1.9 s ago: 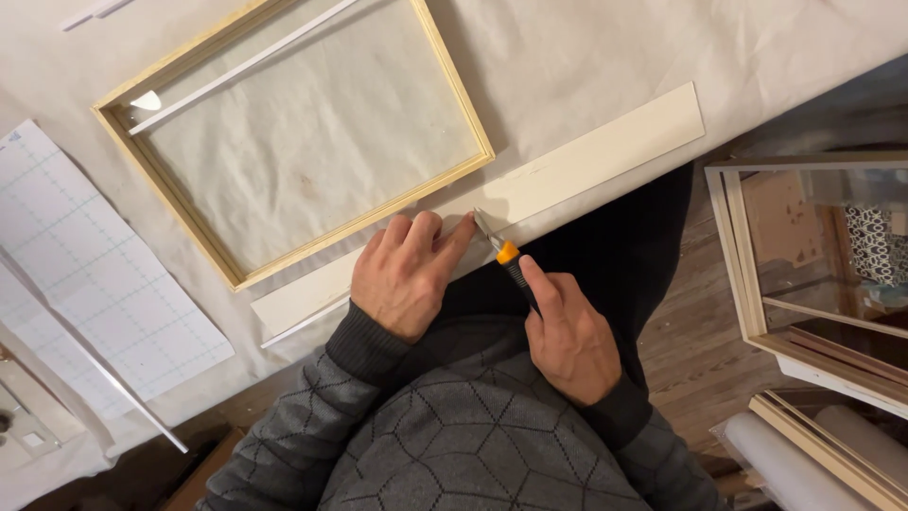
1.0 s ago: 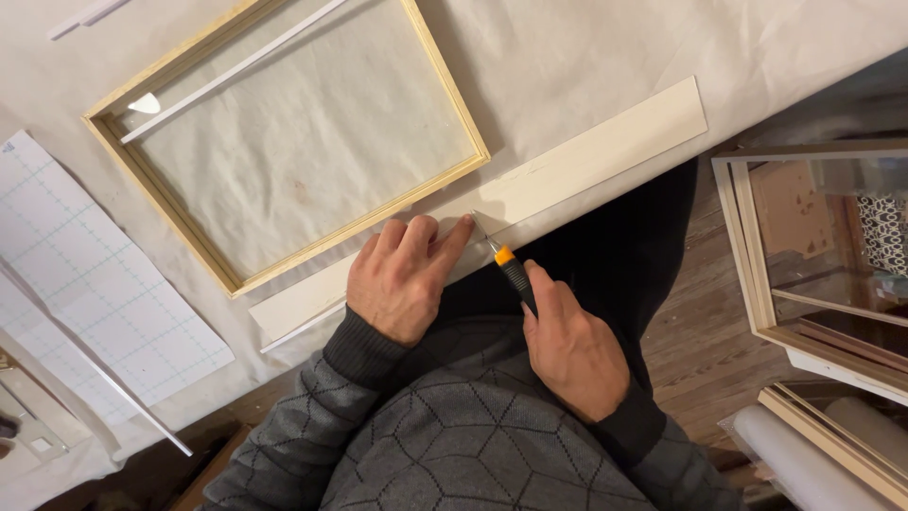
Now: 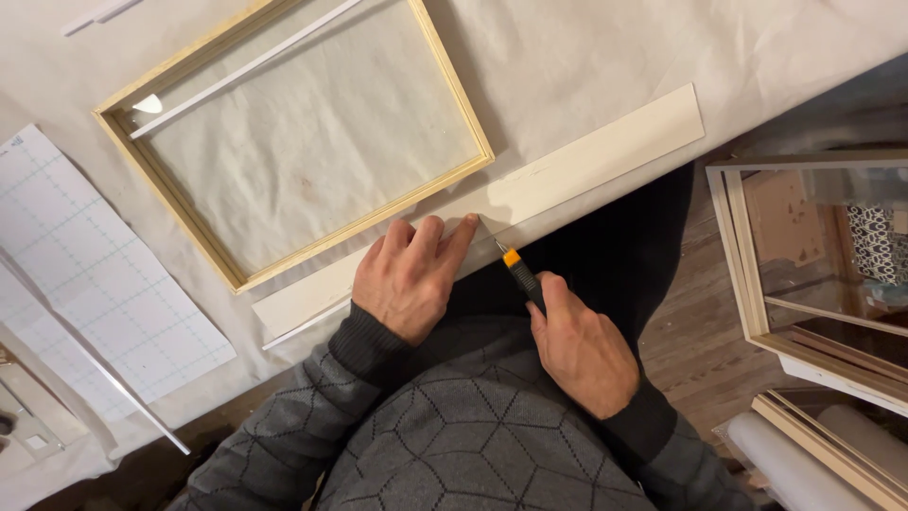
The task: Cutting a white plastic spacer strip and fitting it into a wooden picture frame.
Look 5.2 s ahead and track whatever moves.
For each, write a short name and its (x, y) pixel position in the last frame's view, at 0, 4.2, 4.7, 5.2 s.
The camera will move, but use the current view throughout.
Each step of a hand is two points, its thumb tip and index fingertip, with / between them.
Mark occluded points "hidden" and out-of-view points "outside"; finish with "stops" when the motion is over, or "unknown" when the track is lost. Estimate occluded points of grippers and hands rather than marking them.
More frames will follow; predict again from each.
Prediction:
black and yellow utility knife: (524, 277) outside stops
thin white plastic spacer strip: (340, 305) hidden outside outside
right hand: (531, 311)/(545, 281) outside unknown

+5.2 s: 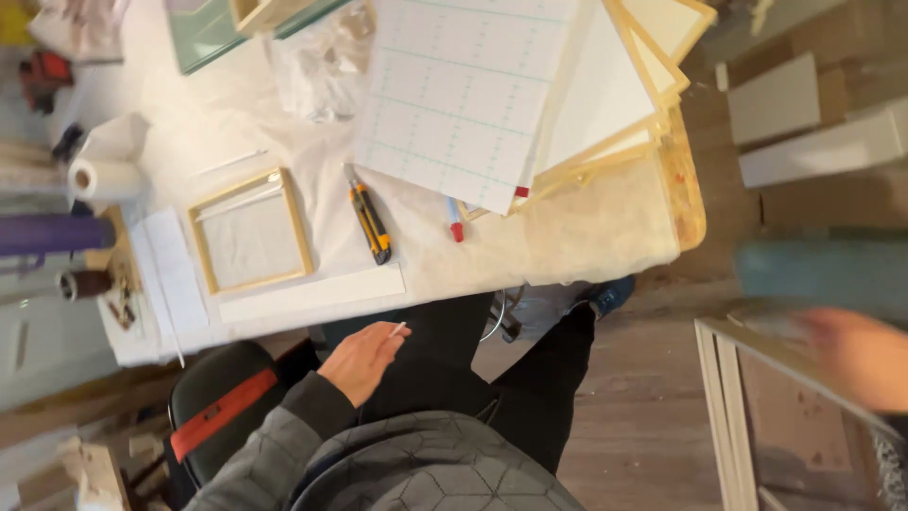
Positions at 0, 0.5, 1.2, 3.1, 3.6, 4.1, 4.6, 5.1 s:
thin white plastic spacer strip: (396, 331) (298, 324) (238, 315) hidden (247, 326) (233, 299) (257, 304) (258, 306)
left hand: (398, 340)/(403, 331) (358, 319)/(363, 304) (256, 321)/(266, 326) unknown

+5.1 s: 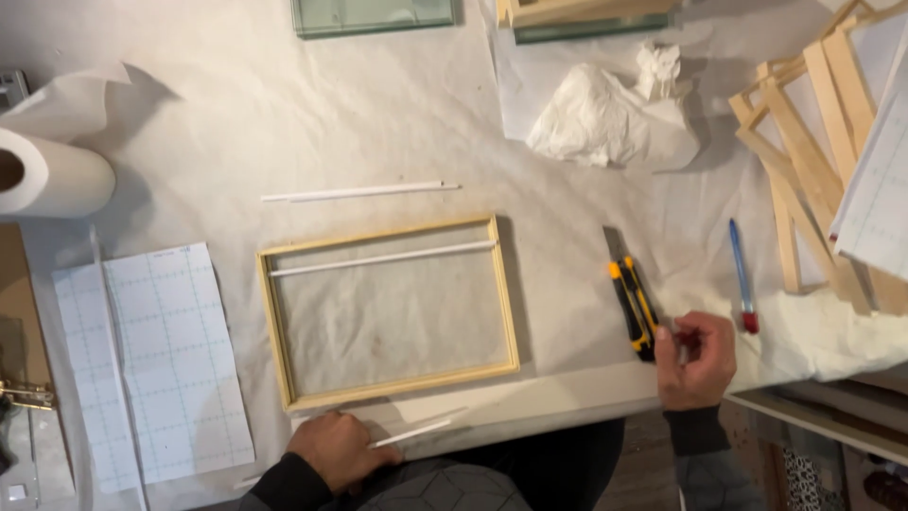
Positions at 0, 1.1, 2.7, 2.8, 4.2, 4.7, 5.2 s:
black and yellow utility knife: (630, 298) (630, 298) (639, 291) (654, 362) hidden hidden outside
thin white plastic spacer strip: (369, 446) (392, 434) hidden outside outside outside outside
left hand: (397, 456)/(356, 463) (363, 449)/(371, 434) unknown
right hand: (663, 325)/(682, 319) (463, 426)/(448, 402) (620, 317)/(647, 293) (652, 361)/(661, 332) outside outside outside

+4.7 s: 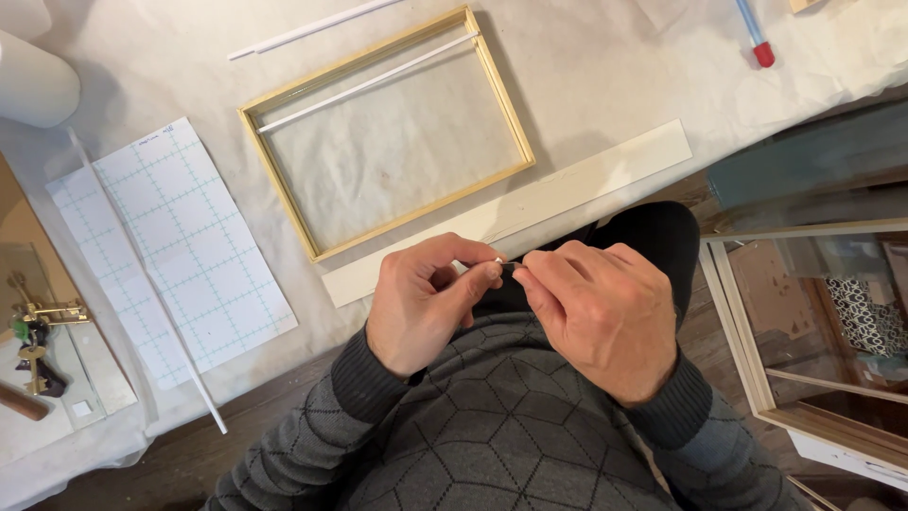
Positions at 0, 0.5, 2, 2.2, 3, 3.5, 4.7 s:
black and yellow utility knife: hidden (586, 287) outside outside (652, 257) (651, 270) hidden
thin white plastic spacer strip: (468, 267) (469, 266) hidden hidden (512, 218) (472, 254) (527, 268)
left hand: (490, 268)/(495, 266) (491, 276)/(501, 239) unknown
right hand: (519, 270)/(537, 266) (526, 292)/(530, 262) (891, 246)/outside (882, 199)/(881, 206) (623, 198)/(617, 203) (620, 238)/(612, 246) (639, 311)/(645, 301)

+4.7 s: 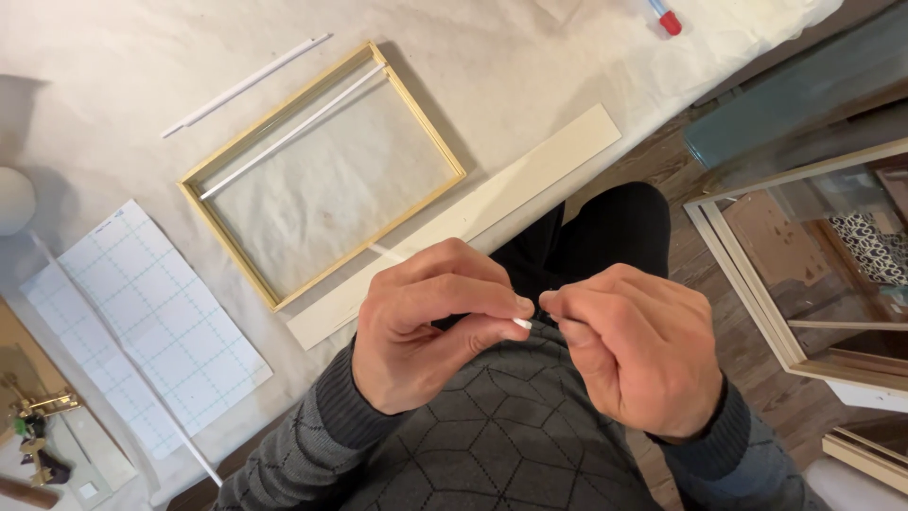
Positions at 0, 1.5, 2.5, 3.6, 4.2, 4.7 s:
black and yellow utility knife: hidden (542, 334) hidden (585, 271) stops
thin white plastic spacer strip: (440, 282) (417, 243) (404, 256) (478, 237) stops
left hand: (522, 331)/(521, 308) (517, 327)/(517, 308) (517, 318)/(518, 303) (507, 241)/(504, 242) (512, 239)/(509, 242) (515, 239)/(514, 237)
right hand: (564, 308)/(566, 297) (547, 317)/(542, 296) (558, 317)/(561, 303) (593, 294)/(581, 219) (594, 295)/(581, 220) (588, 299)/(578, 223)

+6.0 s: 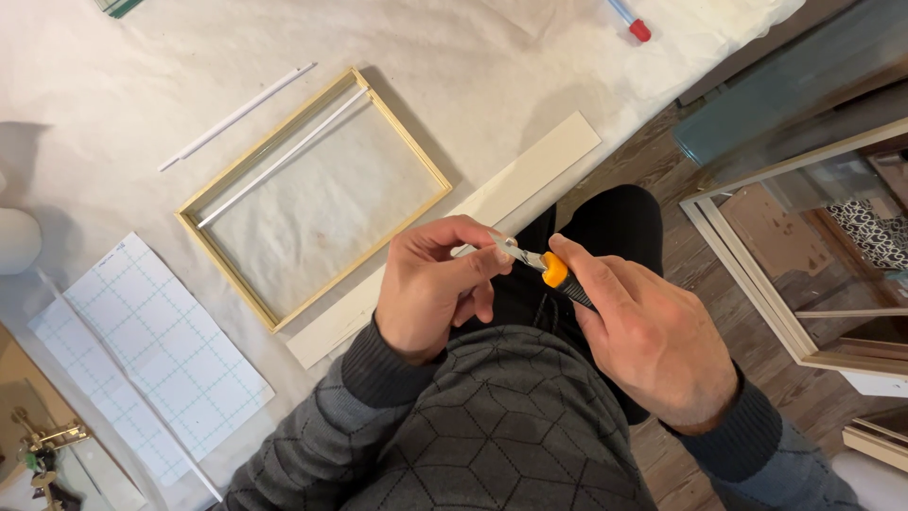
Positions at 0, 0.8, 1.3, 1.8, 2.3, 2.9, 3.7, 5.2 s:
black and yellow utility knife: (570, 282) (553, 302) (594, 283) (588, 279) (592, 284) (575, 340) stops
thin white plastic spacer strip: (471, 248) (501, 234) (419, 229) (396, 312) (391, 305) (449, 251) (441, 250) (432, 258)
left hand: (499, 255)/(499, 249) (518, 241)/(528, 216) (278, 169)/(269, 161) (466, 307)/(475, 275) (524, 303)/(539, 270) (542, 328)/(558, 308) (534, 325)/(551, 308) (531, 326)/(552, 308)
right hand: (577, 311)/(559, 232) (511, 320)/(507, 302) (555, 296)/(555, 289) (557, 285)/(560, 280) (592, 291)/(585, 238) (574, 327)/(577, 306) (576, 325)/(571, 298) (572, 323)/(570, 299)

